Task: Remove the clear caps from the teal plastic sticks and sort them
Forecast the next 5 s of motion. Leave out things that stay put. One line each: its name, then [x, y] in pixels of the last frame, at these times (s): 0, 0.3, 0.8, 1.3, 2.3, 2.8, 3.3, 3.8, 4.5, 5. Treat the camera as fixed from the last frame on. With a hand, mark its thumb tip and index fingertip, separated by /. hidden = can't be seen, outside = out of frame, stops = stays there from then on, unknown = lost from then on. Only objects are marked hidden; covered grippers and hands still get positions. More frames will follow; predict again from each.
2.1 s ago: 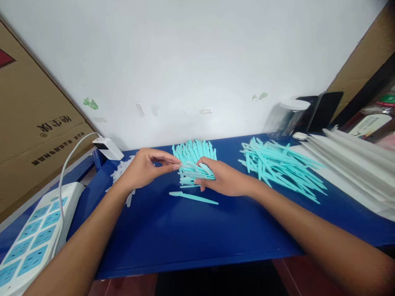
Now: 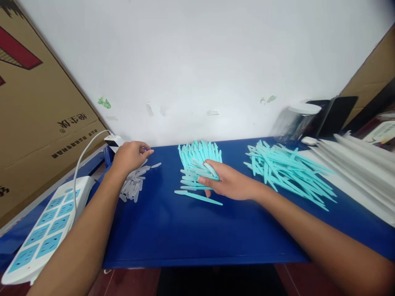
bundle of teal plastic sticks: [205, 171] [206, 170] [207, 169] [207, 166] [210, 160] stops
clear plastic cap: [156, 165] [156, 165] [156, 165] [158, 165] [186, 157] [189, 160] [195, 165] [192, 165] hidden hidden
clear plastic cap: hidden hidden hidden hidden hidden hidden hidden hidden [153, 165] [182, 160]
left hand: [156, 151]/[151, 152] [158, 156]/[152, 158] [158, 162]/[153, 161] [163, 168]/[157, 166] [187, 160]/[187, 157] [190, 164]/[187, 157] [195, 167]/[193, 163] [190, 163]/[192, 156] [157, 170]/[150, 167] [185, 162]/[185, 161]
right hand: [198, 183]/[198, 165] [199, 175]/[199, 176] [200, 174]/[207, 176] [201, 172]/[208, 174] [204, 163]/[211, 165] [203, 168]/[213, 168] [203, 167]/[212, 166] [203, 167]/[212, 168] [206, 166]/[210, 169] [204, 168]/[209, 166]

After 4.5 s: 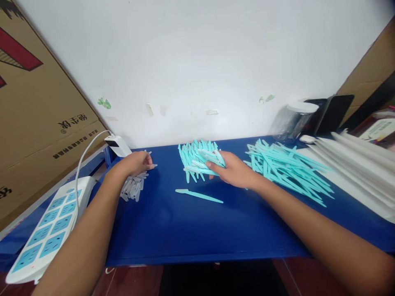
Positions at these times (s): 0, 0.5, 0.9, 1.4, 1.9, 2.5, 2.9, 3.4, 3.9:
clear plastic cap: [154, 165] [183, 160] [187, 161] [190, 164] [192, 167] hidden hidden hidden hidden
clear plastic cap: hidden hidden hidden hidden hidden [145, 155] [153, 158] [178, 153] [186, 154]
left hand: [157, 170]/[150, 167] [186, 161]/[185, 161] [187, 161]/[187, 159] [191, 166]/[191, 162] [193, 168]/[192, 166] [147, 166]/[144, 165] [155, 158]/[153, 160] [179, 152]/[181, 150] [186, 154]/[186, 150]
right hand: [206, 165]/[211, 168] [205, 167]/[210, 165] [206, 169]/[209, 169] [205, 172]/[207, 170] [202, 171]/[203, 171] [208, 162]/[208, 166] [207, 163]/[207, 166] [207, 165]/[210, 166] [206, 167]/[209, 169]

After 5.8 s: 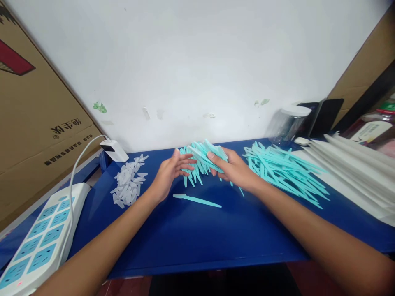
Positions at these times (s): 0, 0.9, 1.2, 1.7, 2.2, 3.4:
bundle of teal plastic sticks: [211, 157] [226, 155] [229, 155] [231, 153] hidden [278, 155]
left hand: [178, 150]/[194, 156] [203, 174]/[203, 180] [202, 175]/[202, 180] [203, 175]/[202, 181] [194, 166]/[193, 171] [189, 168]/[189, 168]
right hand: [207, 155]/[210, 162] [207, 158]/[221, 162] [210, 153]/[223, 158] [213, 147]/[224, 156] unknown

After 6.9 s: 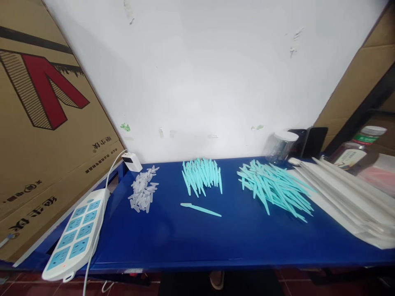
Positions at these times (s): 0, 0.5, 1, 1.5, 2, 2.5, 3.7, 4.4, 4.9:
single teal plastic stick: [201, 209] [201, 209] [201, 208] [210, 189] [215, 168] [215, 170] [244, 172] hidden hidden
clear plastic cap: hidden hidden hidden [152, 197] [196, 170] [198, 173] hidden hidden hidden

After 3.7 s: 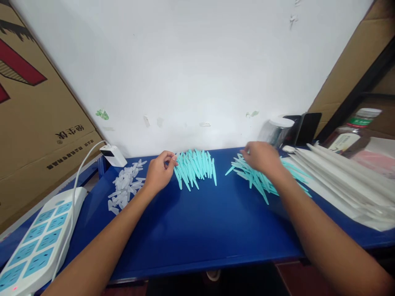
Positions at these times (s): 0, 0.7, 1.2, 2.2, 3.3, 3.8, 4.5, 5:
single teal plastic stick: hidden [213, 163] [211, 157] [206, 161] [234, 147] hidden hidden hidden
bundle of teal plastic sticks: hidden hidden hidden hidden hidden [203, 162] [197, 160] [212, 156]
clear plastic cap: [175, 157] [181, 161] [181, 161] [188, 163] [221, 147] hidden hidden hidden
left hand: [177, 157]/[176, 159] [182, 164]/[182, 165] [182, 160]/[182, 162] [186, 161]/[187, 166] [172, 159]/[169, 157] [145, 175]/[133, 176] [146, 172]/[137, 172] [140, 170]/[136, 169]
right hand: [240, 155]/[245, 158] [221, 173]/[223, 174] [213, 157]/[211, 161] [210, 162]/[206, 160] [235, 148]/[232, 148] [212, 154]/[223, 159] [200, 170]/[205, 166] [212, 163]/[217, 168]

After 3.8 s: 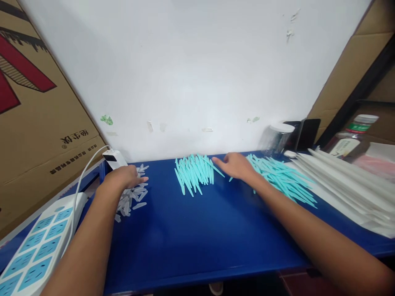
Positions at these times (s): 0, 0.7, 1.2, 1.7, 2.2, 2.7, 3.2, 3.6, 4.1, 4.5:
bundle of teal plastic sticks: [206, 166] [200, 164] [216, 160] [218, 158] [222, 157] [219, 159] [219, 159] [219, 160] [220, 159] [216, 163]
clear plastic cap: hidden hidden hidden [160, 164] [184, 163] [186, 165] [186, 165] [187, 165] [187, 165] [192, 171]
left hand: [148, 178]/[136, 180] [149, 176]/[139, 176] [142, 174]/[139, 173] [164, 164]/[161, 163] [185, 167]/[183, 162] [186, 168]/[184, 163] [186, 167]/[184, 164] [186, 169]/[184, 163] [186, 168]/[183, 163] [191, 173]/[188, 167]
right hand: [216, 158]/[226, 163] [204, 174]/[208, 170] [216, 166]/[221, 172] [216, 165]/[222, 170] [218, 165]/[227, 169] [218, 169]/[227, 172] [217, 170]/[228, 173] [217, 170]/[228, 173] [218, 170]/[228, 173] [215, 172]/[224, 175]

